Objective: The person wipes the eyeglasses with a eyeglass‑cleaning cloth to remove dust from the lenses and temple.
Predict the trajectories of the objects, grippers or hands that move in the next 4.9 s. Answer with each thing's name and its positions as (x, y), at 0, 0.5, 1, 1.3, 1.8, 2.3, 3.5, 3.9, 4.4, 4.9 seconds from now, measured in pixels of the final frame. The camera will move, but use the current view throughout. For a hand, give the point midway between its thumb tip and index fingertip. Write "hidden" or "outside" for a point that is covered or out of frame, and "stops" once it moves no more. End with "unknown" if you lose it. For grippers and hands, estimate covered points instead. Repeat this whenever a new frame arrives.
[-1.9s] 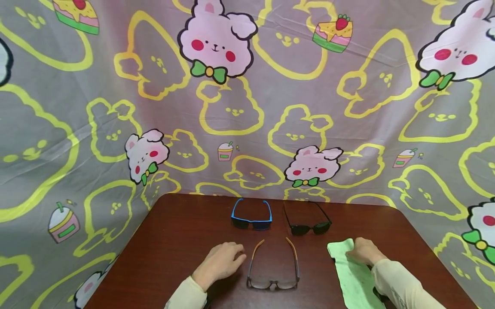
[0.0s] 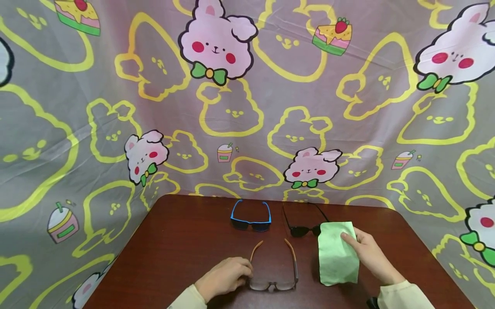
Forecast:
clear eyeglasses with orange temple tips: (272, 282) (274, 282) (276, 275) (277, 262) (268, 231) (270, 227) (274, 232) stops
light green cleaning cloth: (337, 253) (334, 254) (330, 255) (328, 254) (324, 251) (320, 251) (305, 244) (296, 251) (292, 249) (288, 235)
left hand: (249, 282) (251, 284) (255, 276) (256, 264) (248, 243) (249, 239) (253, 242) (251, 240) stops
right hand: (340, 232) (336, 233) (332, 234) (330, 233) (327, 235) (320, 234) (302, 225) (289, 234) (289, 233) (282, 235)

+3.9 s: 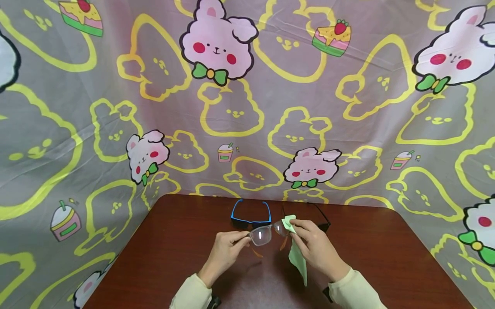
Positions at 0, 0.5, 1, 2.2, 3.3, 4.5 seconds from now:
light green cleaning cloth: (295, 249) (291, 247) (288, 234) (297, 247) (292, 237) (290, 225)
right hand: (289, 232) (288, 232) (282, 234) (297, 233) (285, 231) (275, 237)

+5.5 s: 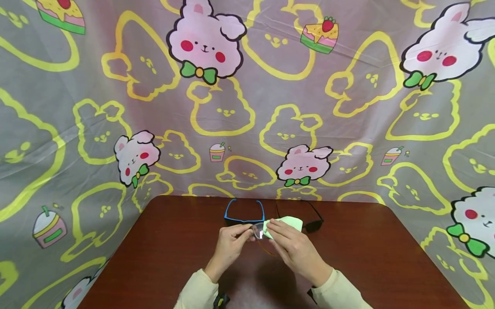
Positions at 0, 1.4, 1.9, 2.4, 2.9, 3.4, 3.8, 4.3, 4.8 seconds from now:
clear eyeglasses with orange temple tips: (263, 231) (256, 230) (255, 230) (258, 232) (266, 230) (271, 228) (272, 228) (273, 231) (274, 236)
light green cleaning cloth: (287, 224) (289, 228) (288, 230) (288, 230) (287, 229) (290, 246) (299, 259) (299, 257) (291, 254)
right hand: (267, 237) (261, 237) (259, 241) (265, 245) (274, 243) (283, 239) (293, 232) (298, 228) (298, 231)

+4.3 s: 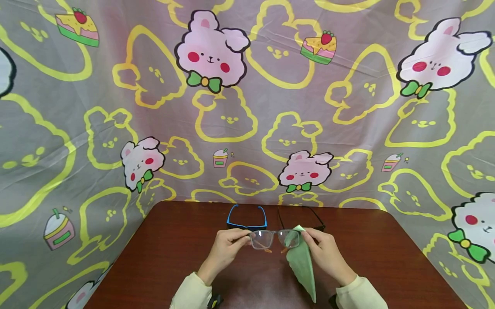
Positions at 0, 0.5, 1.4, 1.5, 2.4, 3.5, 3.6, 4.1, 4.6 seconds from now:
clear eyeglasses with orange temple tips: (275, 234) (276, 239) (278, 241) (277, 242) stops
light green cleaning cloth: (301, 260) (293, 257) (294, 248) (294, 246) (295, 229) (301, 237) (302, 239) (296, 233) (289, 236)
right hand: (299, 232) (300, 234) (301, 238) (301, 239) (298, 242) (313, 232) (313, 232) (303, 239) (301, 240)

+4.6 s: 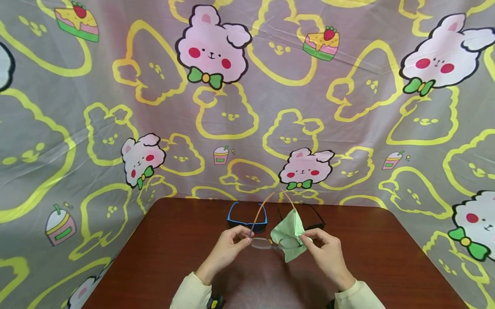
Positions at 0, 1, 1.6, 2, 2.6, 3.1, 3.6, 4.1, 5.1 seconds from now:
clear eyeglasses with orange temple tips: (275, 242) (275, 245) (275, 245) (275, 248) (275, 250) (275, 253) (274, 255) (271, 254) (270, 257)
light green cleaning cloth: (289, 233) (297, 240) (298, 241) (299, 239) (302, 238) (306, 235) (310, 233) (313, 231) (319, 229)
left hand: (252, 239) (253, 240) (255, 240) (255, 243) (255, 245) (256, 247) (256, 249) stops
right hand: (301, 237) (299, 239) (300, 239) (301, 236) (303, 234) (307, 233) (311, 231) (314, 228) (320, 225)

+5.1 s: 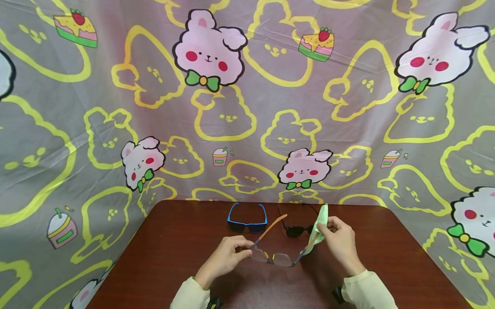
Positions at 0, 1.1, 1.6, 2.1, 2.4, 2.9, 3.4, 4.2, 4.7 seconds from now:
clear eyeglasses with orange temple tips: (270, 257) (263, 243) (262, 233) (264, 229) (265, 229) (271, 234) (274, 233) stops
light green cleaning cloth: (318, 228) (320, 228) (313, 240) (304, 252) (303, 257) (299, 253) (293, 250) (288, 253) (285, 250)
left hand: (254, 251) (242, 238) (241, 234) (243, 233) (245, 234) (252, 238) stops
right hand: (319, 224) (323, 220) (317, 224) (304, 233) (298, 235) (296, 233) (287, 239) (282, 240) (282, 240)

